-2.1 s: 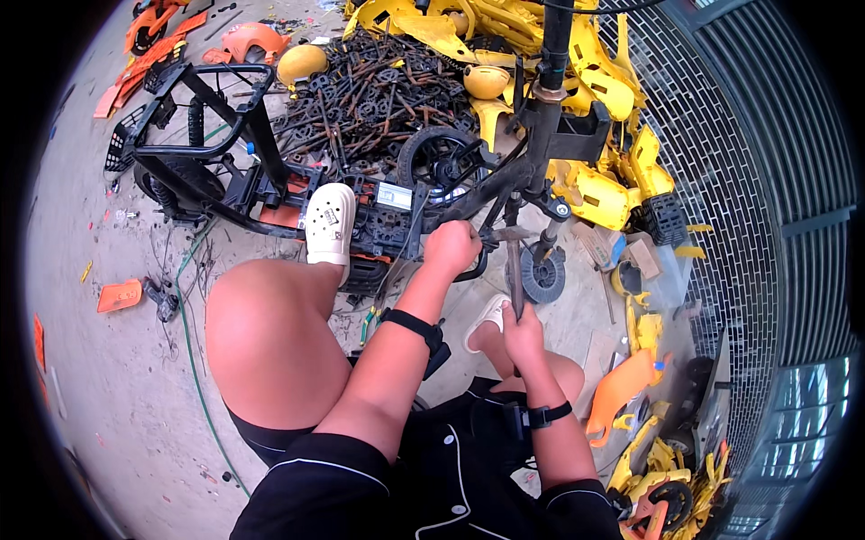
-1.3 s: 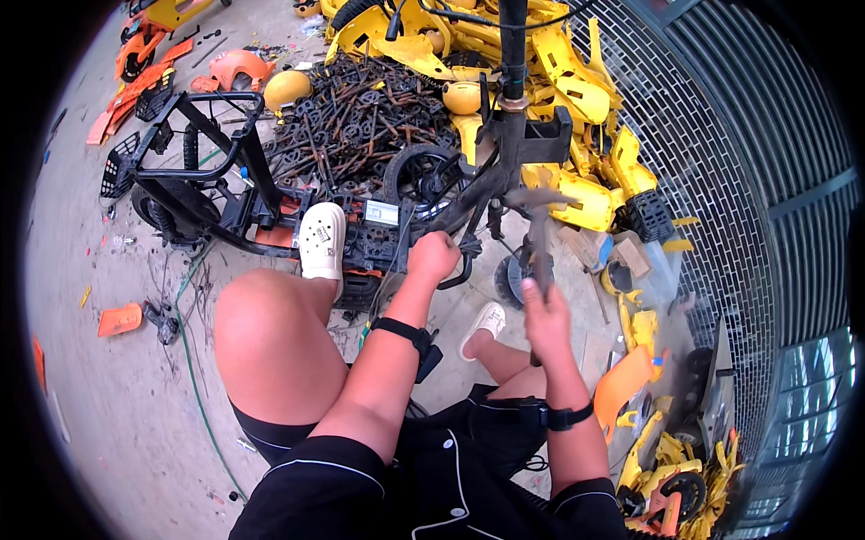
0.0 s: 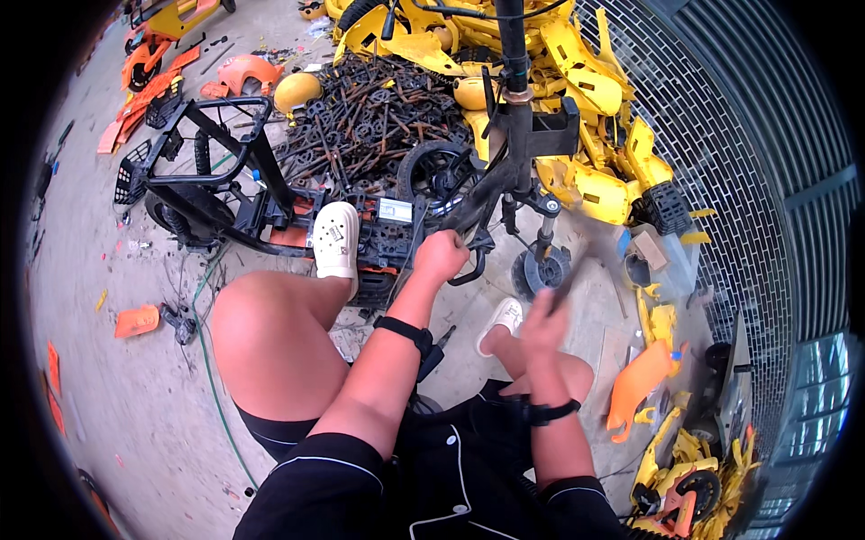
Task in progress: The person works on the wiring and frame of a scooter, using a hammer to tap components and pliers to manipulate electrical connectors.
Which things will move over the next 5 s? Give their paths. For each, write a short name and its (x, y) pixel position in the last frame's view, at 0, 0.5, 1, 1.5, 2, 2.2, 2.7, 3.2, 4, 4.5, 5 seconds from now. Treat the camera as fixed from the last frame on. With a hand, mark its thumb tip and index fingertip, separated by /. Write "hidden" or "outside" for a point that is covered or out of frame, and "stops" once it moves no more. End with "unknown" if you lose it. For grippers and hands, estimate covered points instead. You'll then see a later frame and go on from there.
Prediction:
metal hammer: (573, 273) (587, 274) (599, 264) (611, 257) (610, 254) (516, 272) (517, 266) (519, 271) (606, 248) (603, 253) (577, 253)
right hand: (536, 290)/(546, 289) (549, 292)/(551, 295) (560, 282)/(563, 289) (568, 275)/(565, 283) (566, 272)/(565, 282) (505, 302)/(518, 309) (510, 294)/(518, 305) (517, 291)/(526, 296) (566, 269)/(564, 274) (562, 277)/(562, 281) (549, 277)/(550, 282)

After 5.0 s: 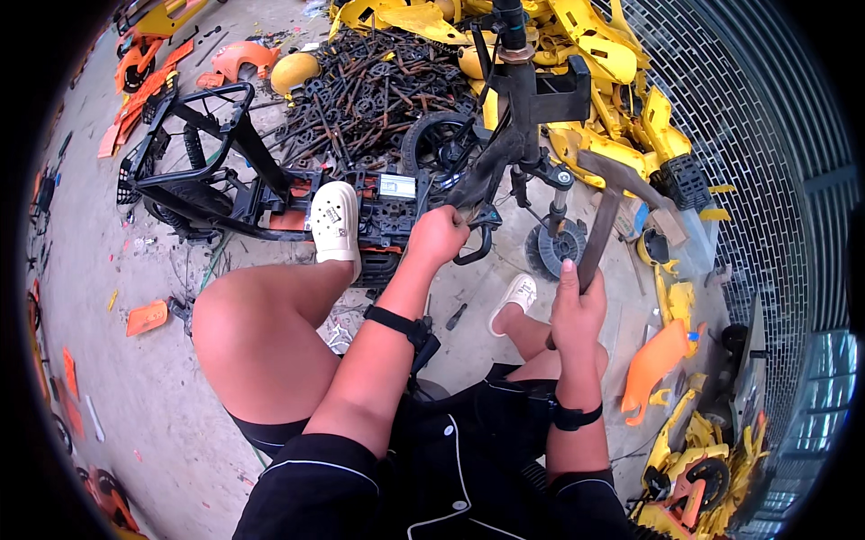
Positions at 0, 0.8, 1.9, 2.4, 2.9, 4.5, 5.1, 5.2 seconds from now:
metal hammer: (599, 236) (551, 236) (578, 227) (555, 226) (559, 229) (625, 221) (512, 258) (514, 257)
right hand: (566, 263)/(568, 268) (541, 265)/(547, 279) (556, 257)/(556, 270) (538, 256)/(546, 271) (541, 261)/(546, 274) (585, 246)/(584, 258) (504, 289)/(515, 298) (505, 288)/(516, 298)

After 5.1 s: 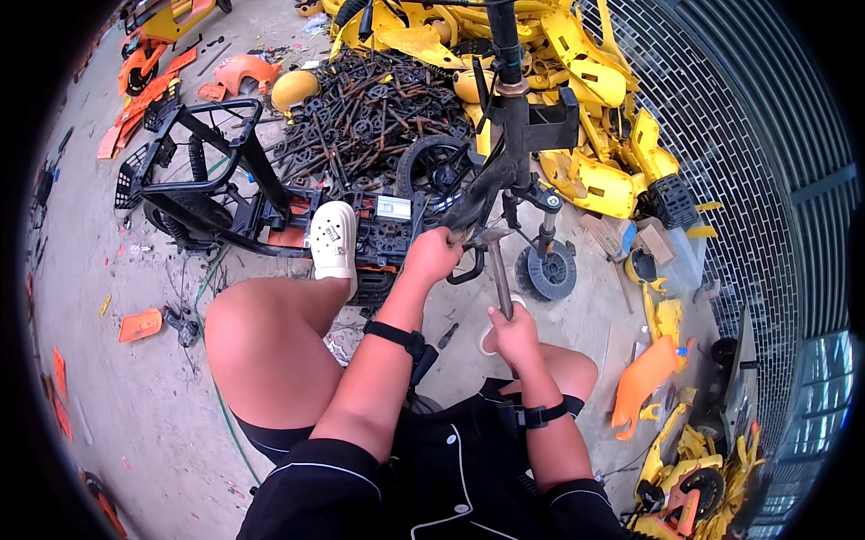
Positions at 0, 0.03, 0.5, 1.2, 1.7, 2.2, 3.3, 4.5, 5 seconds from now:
metal hammer: (500, 277) (501, 276) (551, 271) (538, 242) (515, 250) (522, 268) hidden hidden hidden
small dark electrical connector: hidden hidden hidden hidden hidden (453, 241) (572, 247) (496, 344) (487, 344)
small teal connector insert: hidden hidden hidden hidden hidden hidden (578, 233) (506, 356) (503, 349)
left hand: (457, 247)/(449, 246) (457, 247)/(448, 246) (458, 248)/(452, 245) (456, 243)/(451, 243) (458, 245)/(452, 245) (452, 249)/(446, 247) (561, 257)/(575, 238) (481, 345)/(484, 332) (470, 354)/(488, 329)
right hand: (492, 306)/(502, 315) (494, 305)/(503, 315) (546, 302)/(536, 305) (536, 274)/(531, 292) (523, 282)/(523, 300) (515, 295)/(506, 313) (429, 349)/(428, 347) (501, 369)/(528, 346) (503, 357)/(518, 343)

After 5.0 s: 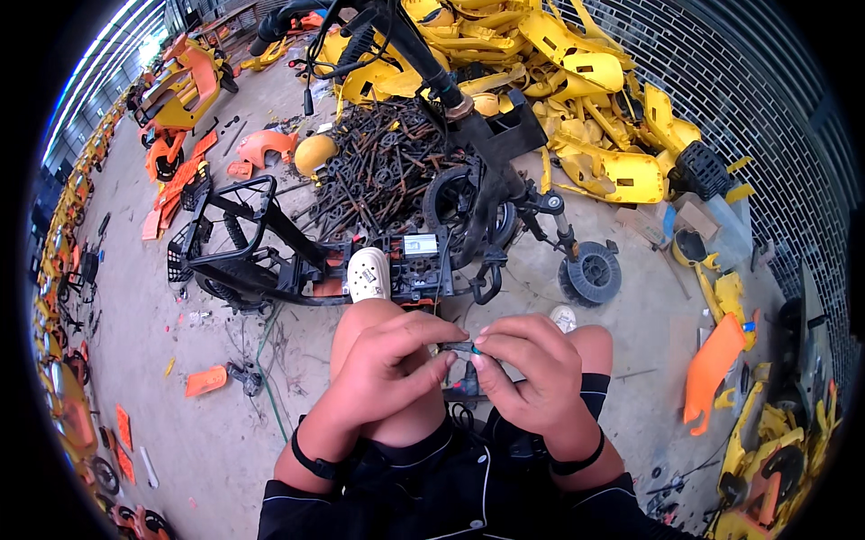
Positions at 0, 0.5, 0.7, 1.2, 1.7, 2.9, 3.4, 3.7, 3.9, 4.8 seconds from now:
small dark electrical connector: (458, 347) (449, 359) (446, 355) (450, 354) (438, 342) (435, 350) (425, 354) (420, 352) stops
small teal connector insert: (476, 350) (461, 357) (459, 355) (476, 359) (495, 362) (456, 345) (445, 353) (442, 352) stops
left hand: (449, 359)/(460, 333) (441, 364)/(448, 350) (437, 360)/(445, 347) (441, 356)/(447, 344) (435, 351)/(434, 337) (435, 360)/(430, 345) (426, 361)/(423, 349) (422, 360)/(418, 349) (422, 358)/(414, 348) (417, 361)/(409, 353)
right hand: (477, 358)/(481, 342) (464, 367)/(466, 351) (461, 366)/(465, 350) (465, 362)/(466, 351) (489, 362)/(499, 349) (458, 351)/(455, 340) (443, 362)/(446, 346) (439, 363)/(439, 345) stops

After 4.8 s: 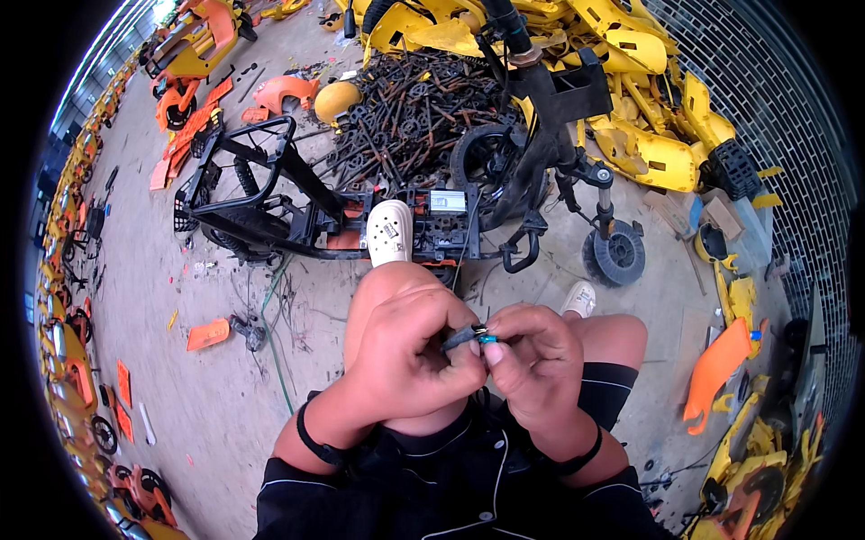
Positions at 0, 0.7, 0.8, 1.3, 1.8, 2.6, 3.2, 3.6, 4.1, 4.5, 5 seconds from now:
small dark electrical connector: (462, 336) (507, 330) (508, 331) (508, 318) (512, 318) (488, 317) (488, 316) (485, 306) (491, 302) (493, 289) (492, 287)
left hand: (462, 345)/(455, 335) (494, 338)/(505, 315) (492, 335)/(505, 314) (499, 332)/(507, 297) (508, 341)/(501, 312) (482, 325)/(477, 317) (463, 319)/(463, 319) (466, 311)/(462, 306) (472, 313)/(468, 302) (467, 311)/(473, 295) (479, 309)/(478, 294)
right hand: (485, 350)/(488, 330) (514, 342)/(528, 305) (505, 347)/(518, 310) (521, 329)/(525, 310) (519, 331)/(525, 319) (509, 318)/(509, 305) (510, 313)/(503, 300) (508, 305)/(498, 290) (507, 304)/(513, 283) (497, 301)/(508, 278) (498, 294)/(510, 282)

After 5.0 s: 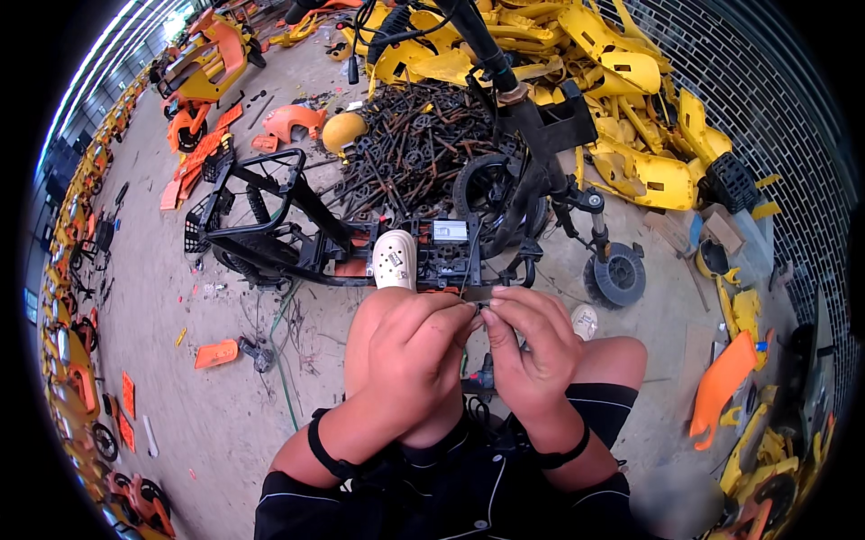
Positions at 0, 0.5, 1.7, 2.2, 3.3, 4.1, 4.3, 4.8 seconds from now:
small dark electrical connector: (481, 306) (479, 300) (477, 302) (471, 310) (458, 315) stops
left hand: (470, 327)/(468, 313) (472, 315)/(466, 305) (473, 325)/(466, 305) (455, 327)/(455, 307) (439, 327)/(441, 306) (447, 329)/(438, 306) stops
right hand: (487, 313)/(496, 302) (485, 308)/(497, 298) (481, 310)/(487, 296) (476, 318)/(482, 304) (480, 318)/(487, 312) (478, 318)/(476, 306) stops

